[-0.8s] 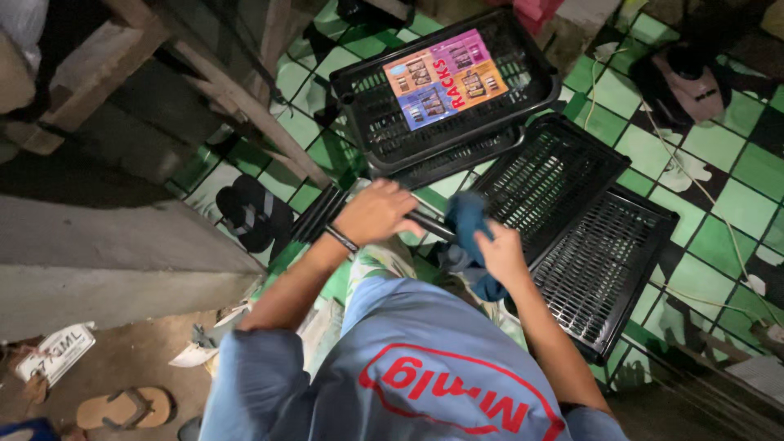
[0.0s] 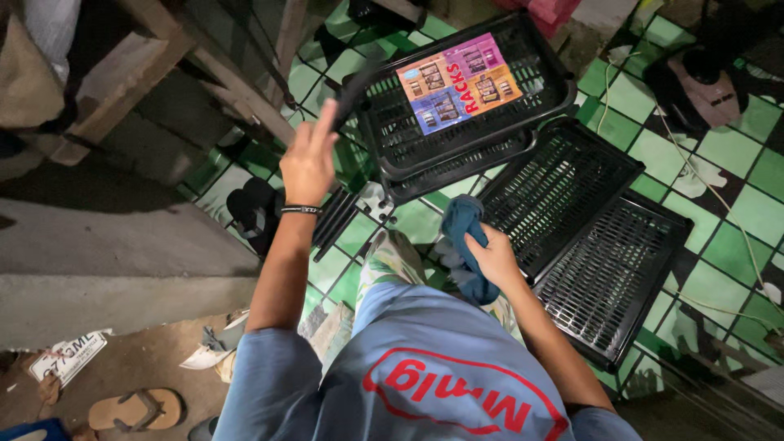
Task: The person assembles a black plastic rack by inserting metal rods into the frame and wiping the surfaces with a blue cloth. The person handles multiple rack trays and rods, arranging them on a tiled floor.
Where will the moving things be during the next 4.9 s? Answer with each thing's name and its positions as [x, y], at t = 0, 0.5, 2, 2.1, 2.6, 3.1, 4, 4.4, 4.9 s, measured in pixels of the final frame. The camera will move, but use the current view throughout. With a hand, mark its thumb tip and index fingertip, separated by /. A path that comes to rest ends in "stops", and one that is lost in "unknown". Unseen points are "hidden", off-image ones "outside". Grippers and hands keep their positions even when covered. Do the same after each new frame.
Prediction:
black metal rod: [344, 100] [369, 103] [606, 70] [607, 67] [595, 55] [606, 62] [596, 67] stops
blue cloth: [466, 245] [470, 240] [574, 121] [573, 119] [571, 110] [578, 108] [573, 115] stops
left hand: [335, 138]/[332, 106] [358, 142]/[351, 111] [561, 108]/[574, 84] [560, 106]/[574, 85] [564, 93]/[570, 82] [534, 130]/[549, 101] [550, 116]/[557, 97] [543, 115]/[555, 98] [544, 114]/[551, 99]
right hand: [465, 238]/[463, 231] [474, 230]/[490, 205] [599, 61]/[618, 58] [598, 59]/[617, 57] [588, 47]/[616, 33] [597, 56]/[613, 47] [592, 61]/[604, 49] [589, 57]/[602, 51] [585, 59]/[603, 48]

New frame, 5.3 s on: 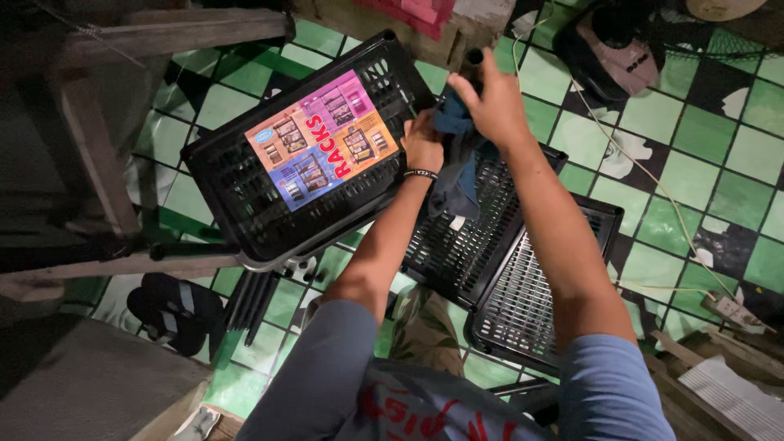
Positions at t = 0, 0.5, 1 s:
black metal rod: [462, 86] [467, 96] [490, 91]
left hand: [437, 130]/[441, 111] [452, 145]/[443, 105] [456, 138]/[447, 110]
right hand: [450, 81]/[477, 56] [459, 95]/[478, 61] [494, 69]/[511, 69]

